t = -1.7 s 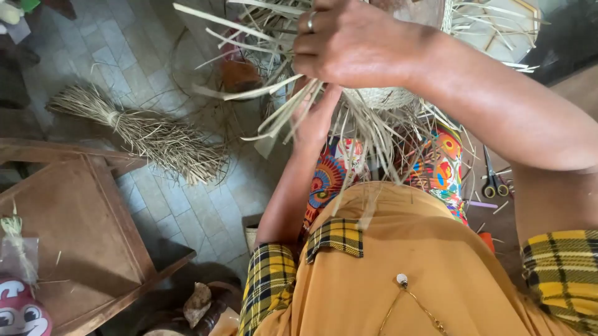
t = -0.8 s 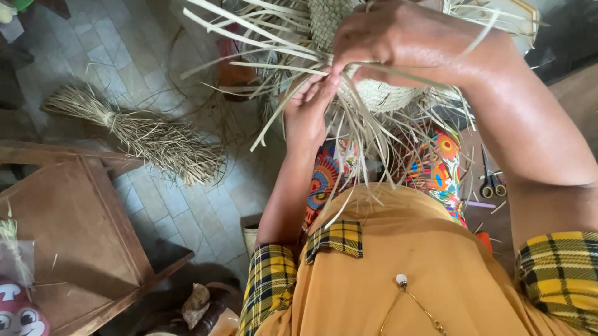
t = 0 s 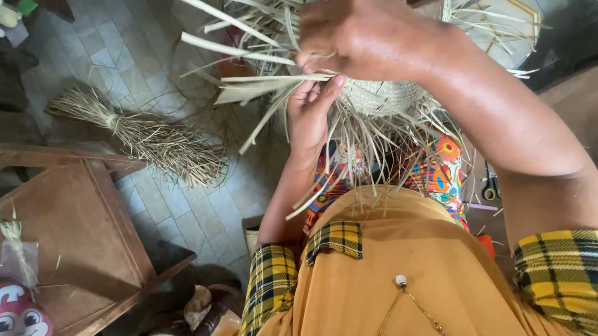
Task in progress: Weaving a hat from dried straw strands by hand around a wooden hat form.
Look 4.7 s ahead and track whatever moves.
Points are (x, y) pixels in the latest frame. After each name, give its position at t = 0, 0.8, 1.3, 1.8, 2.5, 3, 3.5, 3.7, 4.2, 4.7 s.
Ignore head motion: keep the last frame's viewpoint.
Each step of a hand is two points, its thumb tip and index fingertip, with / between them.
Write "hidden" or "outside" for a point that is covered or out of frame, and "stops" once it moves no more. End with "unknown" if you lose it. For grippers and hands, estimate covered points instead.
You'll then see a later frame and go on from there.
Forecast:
left hand: (340, 82)/(335, 76) (338, 84)/(338, 75) (336, 80)/(334, 71) (339, 77)/(337, 73) (340, 80)/(332, 79) (339, 74)/(337, 76) (342, 73)/(339, 64) (343, 73)/(332, 54) (343, 73)/(339, 65) (353, 126)/(344, 73)
right hand: (301, 69)/(318, 68) (355, 95)/(339, 80) (349, 33)/(343, 40) (310, 67)/(317, 66) (324, 60)/(330, 64) (345, 69)/(341, 74) (326, 40)/(322, 48) (341, 61)/(333, 65) (378, 81)/(376, 82) (405, 89)/(379, 102)

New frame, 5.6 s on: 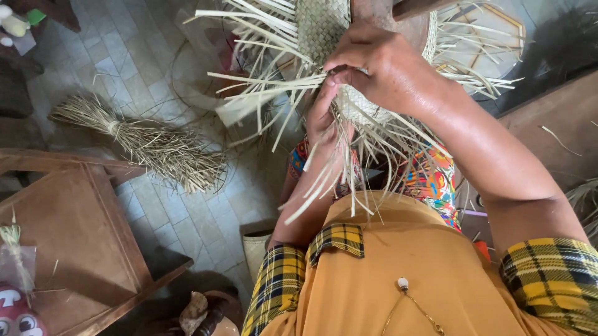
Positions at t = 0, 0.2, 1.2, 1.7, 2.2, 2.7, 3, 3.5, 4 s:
round wooden hat form: (392, 23) (392, 23) (392, 23) (392, 23) (392, 23) (392, 23) (392, 23) (391, 31) (390, 39)
left hand: (331, 81)/(348, 66) (333, 84)/(325, 81) (319, 93)/(316, 84) (315, 96)/(316, 86) (316, 99)/(313, 106) (322, 90)/(323, 83) (320, 95)/(306, 96) (320, 87)/(312, 107) (306, 99)/(316, 108)
right hand: (330, 75)/(326, 69) (331, 72)/(323, 67) (283, 155)/(294, 159) (321, 68)/(313, 70) (329, 64)/(310, 61) (350, 95)/(363, 88) (362, 94)/(376, 88) unknown

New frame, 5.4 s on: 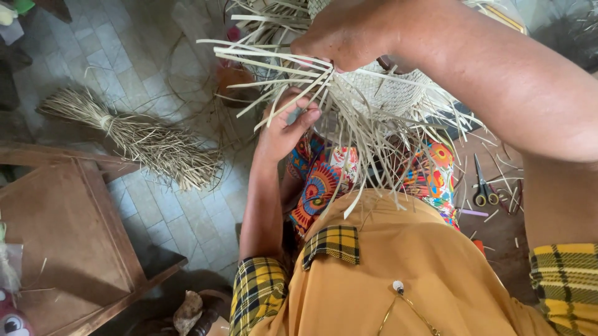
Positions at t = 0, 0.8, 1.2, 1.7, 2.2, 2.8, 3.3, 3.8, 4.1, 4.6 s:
partly woven straw hat: (369, 65) (371, 62) (375, 64) (372, 67) (373, 64) (369, 51) (362, 40) (367, 51) (366, 51) (368, 57)
left hand: (315, 114)/(310, 105) (332, 89)/(326, 74) (334, 76)/(333, 67) (321, 88)/(321, 80) (331, 93)/(334, 85) (329, 88)/(331, 79) (327, 91)/(326, 78) (324, 92)/(326, 86) (329, 94)/(329, 87) (342, 97)/(339, 95)
right hand: (339, 64)/(316, 62) (348, 50)/(318, 72) (340, 60)/(332, 62) (331, 58)/(321, 57) (336, 70)/(342, 66) (319, 66)/(315, 66) (216, 83)/(207, 67) (324, 71)/(327, 73) (323, 83)/(327, 81) unknown

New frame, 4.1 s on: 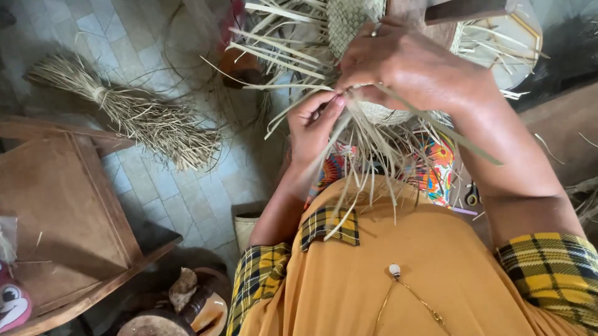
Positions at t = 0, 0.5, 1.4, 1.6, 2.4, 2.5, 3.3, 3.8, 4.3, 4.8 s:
round wooden hat form: (420, 21) (423, 26) (427, 34) stops
left hand: (342, 101)/(343, 93) (355, 104)/(352, 101) (356, 126)/(355, 122) (357, 126)/(357, 116) (339, 121)/(345, 115) (341, 119)/(347, 106) (357, 116)/(356, 115) (355, 113)/(357, 104) (354, 113)/(337, 135) (361, 109)/(353, 97)

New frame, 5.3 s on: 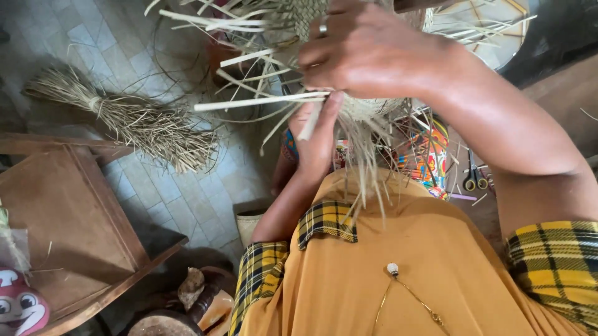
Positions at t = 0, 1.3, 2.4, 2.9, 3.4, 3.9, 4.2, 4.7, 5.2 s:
left hand: (336, 98)/(322, 93) (330, 92)/(326, 84) (325, 98)/(325, 107) (326, 91)/(322, 91) (333, 103)/(319, 108) (328, 94)/(321, 96) (314, 100)/(312, 89) (327, 100)/(326, 87) (316, 99)/(314, 85)
right hand: (317, 84)/(330, 79) (358, 95)/(334, 93) (320, 112)/(303, 127) (342, 90)/(341, 92) (300, 189)/(295, 190) (293, 187)/(289, 190) (294, 173)/(292, 177) (297, 176)/(299, 180) (385, 111)/(350, 117)

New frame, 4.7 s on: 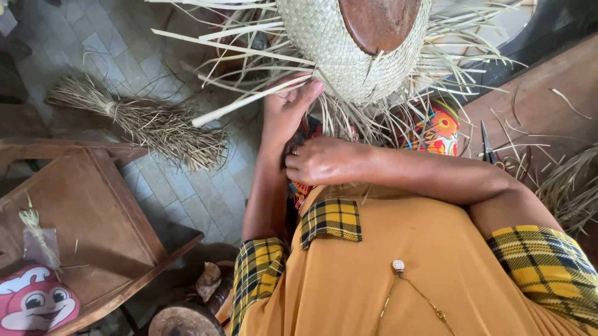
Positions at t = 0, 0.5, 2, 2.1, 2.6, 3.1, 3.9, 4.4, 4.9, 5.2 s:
left hand: (322, 88)/(321, 75) (313, 89)/(311, 75) (317, 98)/(314, 120) (313, 101)/(318, 98) (316, 90)/(322, 88) (321, 94)/(322, 87) (322, 87)/(319, 81) (322, 87)/(320, 84) (324, 83)/(317, 72) (321, 81)/(315, 75)
right hand: (298, 167)/(300, 171) (374, 92)/(338, 100) (301, 89)/(315, 87) (309, 89)/(312, 91) (324, 96)/(323, 102) (316, 87)/(328, 82) (309, 76)/(322, 71) (318, 78)/(328, 79) (312, 70)/(321, 65) (318, 72)/(321, 66)

